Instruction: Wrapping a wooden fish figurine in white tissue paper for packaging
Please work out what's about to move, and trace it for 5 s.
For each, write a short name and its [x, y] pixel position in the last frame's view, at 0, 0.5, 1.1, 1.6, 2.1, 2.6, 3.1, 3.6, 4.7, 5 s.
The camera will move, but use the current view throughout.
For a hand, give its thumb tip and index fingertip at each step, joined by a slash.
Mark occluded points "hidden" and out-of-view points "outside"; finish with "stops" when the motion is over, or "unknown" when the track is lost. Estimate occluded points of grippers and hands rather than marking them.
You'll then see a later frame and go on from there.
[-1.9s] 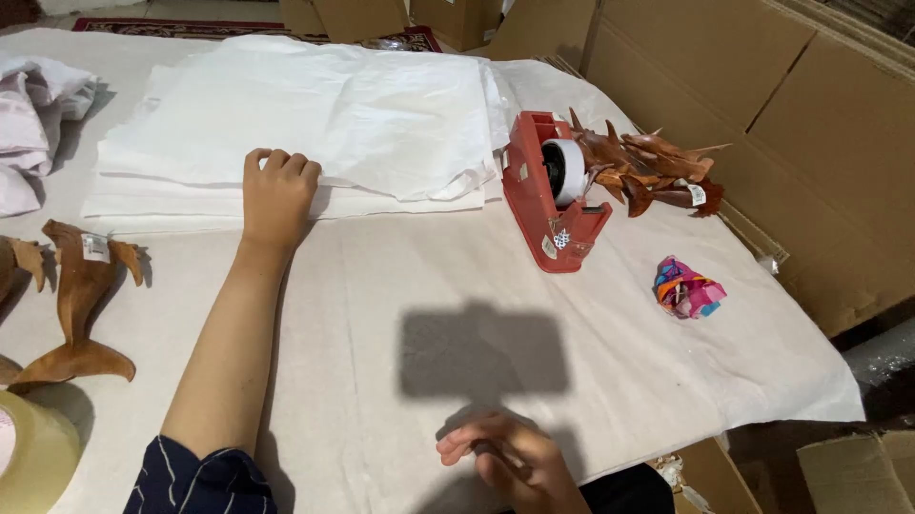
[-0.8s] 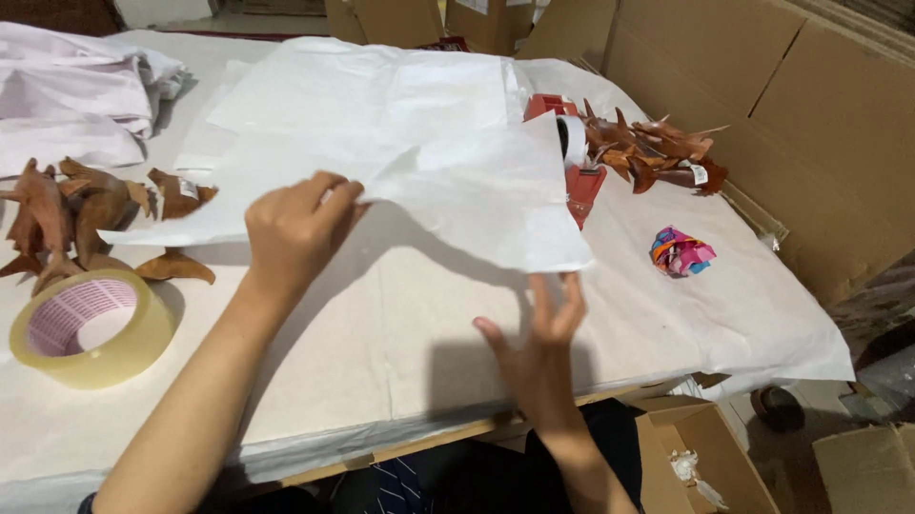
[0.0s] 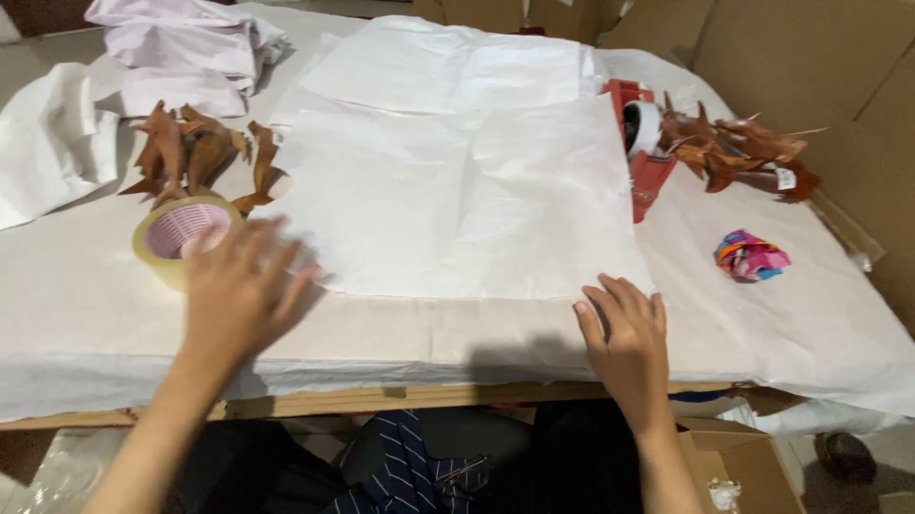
carved wooden fish figurine: [263, 164] [263, 164] [263, 164] [254, 153] [238, 108] [297, 170] [298, 175] [257, 113] [431, 137] [441, 151]
roll of clear yellowish packing tape: [183, 240] [145, 258] [108, 260] stops
left hand: [318, 271]/[302, 244] [170, 279]/[129, 277] [228, 208]/[229, 174] [252, 178]/[235, 164] [248, 142]/[229, 122] [278, 193]/[269, 174] [284, 196]/[270, 187] [245, 156]/[235, 136] [428, 135]/[408, 125] [383, 134]/[390, 141]
right hand: [574, 306]/[585, 290] [586, 311]/[585, 303] [574, 316]/[582, 287] [569, 311]/[578, 288] [565, 319]/[560, 295] [587, 346]/[579, 299] [630, 343]/[639, 321] [534, 298]/[537, 263] [454, 200]/[452, 187] [497, 173]/[513, 159]

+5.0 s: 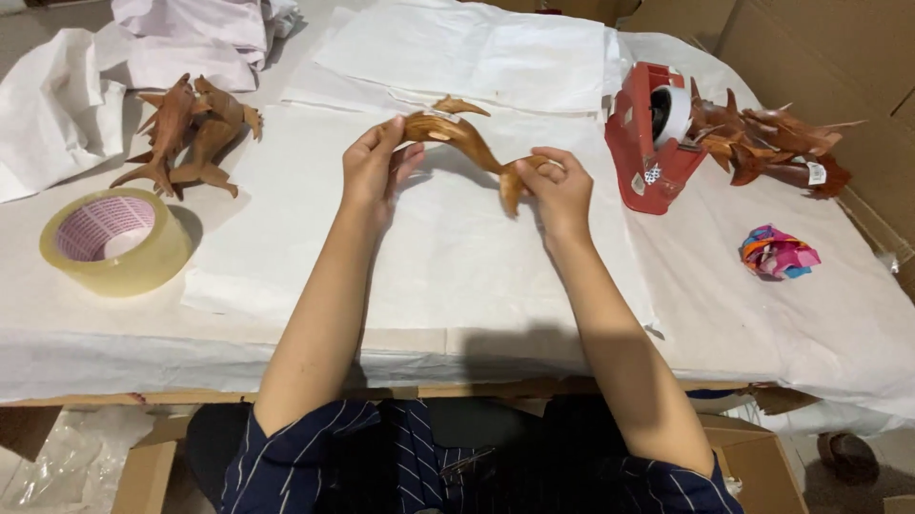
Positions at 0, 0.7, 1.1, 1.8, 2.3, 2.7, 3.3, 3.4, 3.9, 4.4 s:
white tissue paper sheet: [436, 228] [436, 228] [436, 228] [436, 228] [436, 228] [436, 228] [436, 228] [450, 244] [456, 252] [453, 253]
carved wooden fish figurine: [460, 138] [463, 189] [458, 192] [457, 195] [456, 191] [453, 193] [447, 199] [451, 206] stops
left hand: [399, 118]/[404, 126] [449, 197]/[432, 173] [439, 160]/[423, 167] [431, 167]/[424, 163] [453, 200]/[447, 156] [454, 200]/[447, 170] [451, 164]/[446, 147] [438, 173]/[429, 157] [331, 395]/[307, 296] [291, 384]/[298, 302]
right hand: [516, 163]/[533, 149] [495, 193]/[502, 189] [497, 194]/[502, 187] [507, 197]/[501, 187] [529, 178]/[518, 171] [516, 202]/[498, 193] [498, 297]/[502, 260] [527, 328]/[525, 278] [595, 382]/[599, 320] [493, 284]/[492, 223]

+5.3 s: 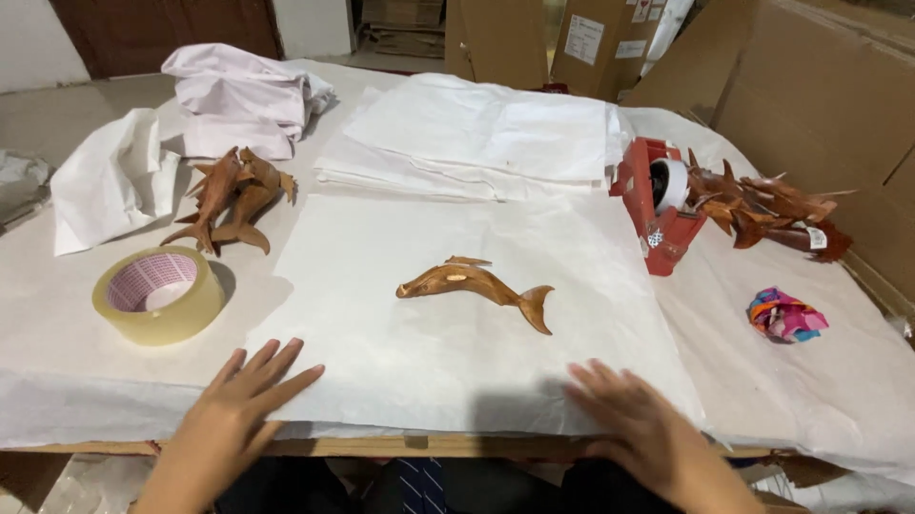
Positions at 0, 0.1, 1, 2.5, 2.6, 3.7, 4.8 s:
white tissue paper sheet: [469, 311] [469, 311] [471, 262] [468, 252] [464, 253] [476, 244] [473, 279]
left hand: [270, 420]/[319, 367] [250, 420]/[303, 373] [284, 224]/[274, 230] [500, 293]/[494, 262] [499, 292]/[493, 263] [500, 290]/[495, 263] [425, 260]/[415, 263]
right hand: [587, 447]/[572, 384] [640, 429]/[610, 391] [649, 253]/[660, 244] [578, 280]/[573, 282] [568, 258]/[572, 261] [522, 212]/[525, 206] [518, 312]/[515, 306]

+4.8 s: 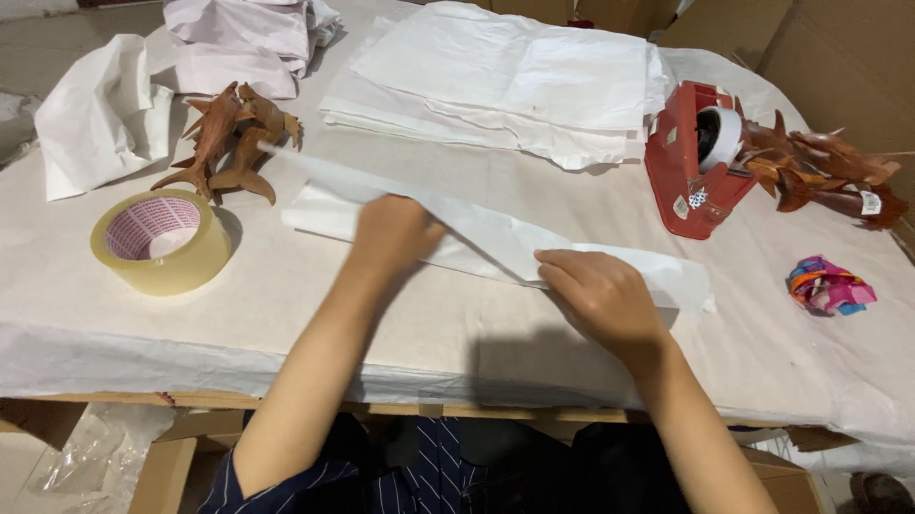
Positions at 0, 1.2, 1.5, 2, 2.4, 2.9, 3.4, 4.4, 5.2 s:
white tissue paper sheet: [493, 240] [479, 236] [495, 250] [505, 293] [508, 295] [514, 294] [515, 256] [504, 243] [506, 238]
left hand: [443, 218]/[431, 221] [505, 256]/[497, 198] [500, 266]/[507, 211] [453, 254]/[511, 226] [458, 262]/[520, 232] [465, 267]/[524, 235] [498, 329]/[520, 233] [505, 268]/[505, 238] [511, 263]/[510, 247]
right hand: [544, 278]/[541, 271] [693, 284]/[679, 265] [756, 253]/[742, 235] [597, 425]/[568, 409] [522, 401]/[483, 376] [547, 403]/[505, 378] [548, 348]/[519, 321] [504, 281]/[537, 229] [475, 388]/[484, 296]

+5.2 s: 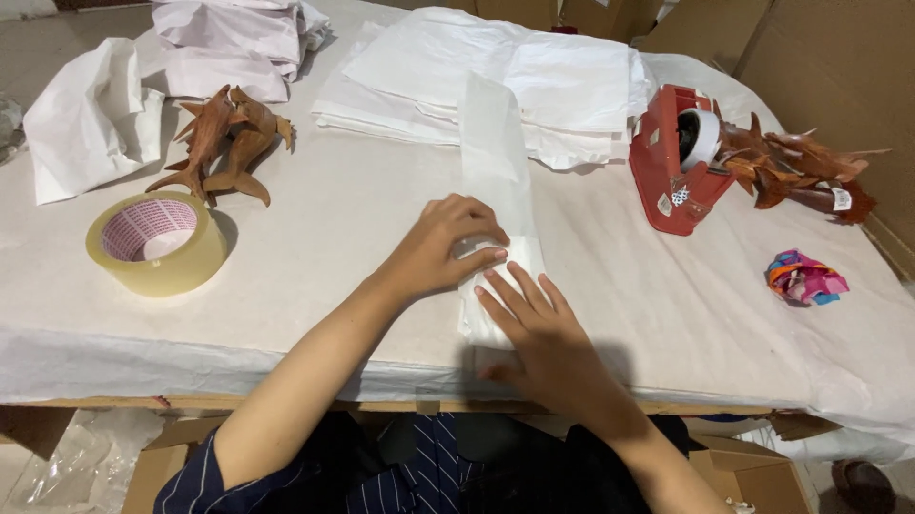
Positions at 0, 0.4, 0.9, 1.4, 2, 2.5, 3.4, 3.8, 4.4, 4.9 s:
white tissue paper sheet: [500, 236] [503, 228] [504, 233] [506, 223] [508, 247] [512, 271] [512, 258] [511, 243] [517, 249] [514, 269]
left hand: [506, 259]/[504, 244] [510, 266]/[515, 232] [504, 267]/[511, 250] [508, 264]/[520, 246] [505, 265]/[513, 234] [498, 269]/[498, 231] [507, 265]/[500, 239] [508, 262]/[505, 205] [507, 267]/[495, 214] [502, 263]/[465, 173]
right hand: [472, 383]/[479, 293] [529, 253]/[520, 238] [502, 168]/[508, 165] [493, 191]/[500, 156] [502, 205]/[500, 173] [503, 261]/[492, 208] [525, 177]/[508, 156] [559, 116]/[535, 132] [565, 178]/[557, 155] [537, 287]/[523, 265]

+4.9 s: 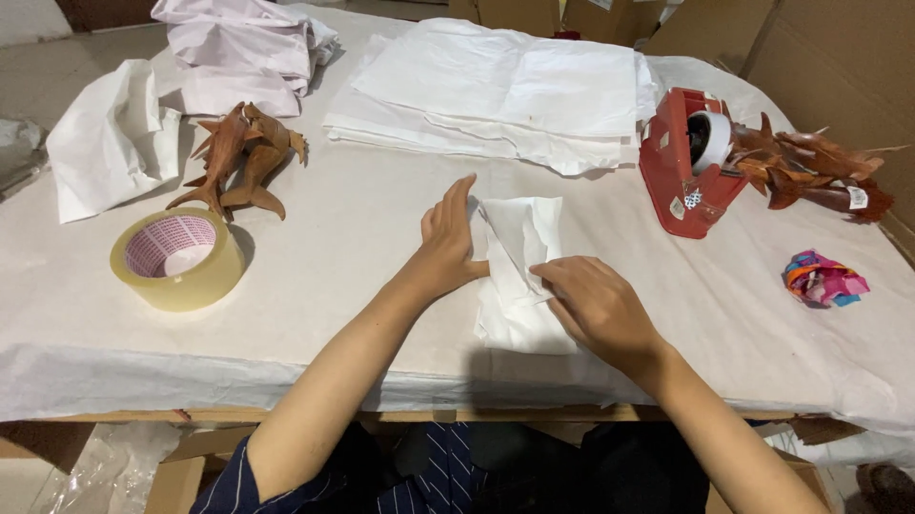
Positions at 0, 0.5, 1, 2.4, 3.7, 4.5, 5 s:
left hand: [511, 269]/[473, 180] [508, 273]/[513, 254] [526, 296]/[513, 259] [521, 290]/[524, 218] [517, 282]/[517, 271] [506, 284]/[535, 280] [520, 284]/[536, 281]
right hand: [547, 292]/[533, 270] [551, 293]/[543, 260] [560, 296]/[546, 262] [547, 311]/[544, 287] [555, 318]/[536, 290] [759, 132]/[731, 155] [715, 150]/[715, 161]

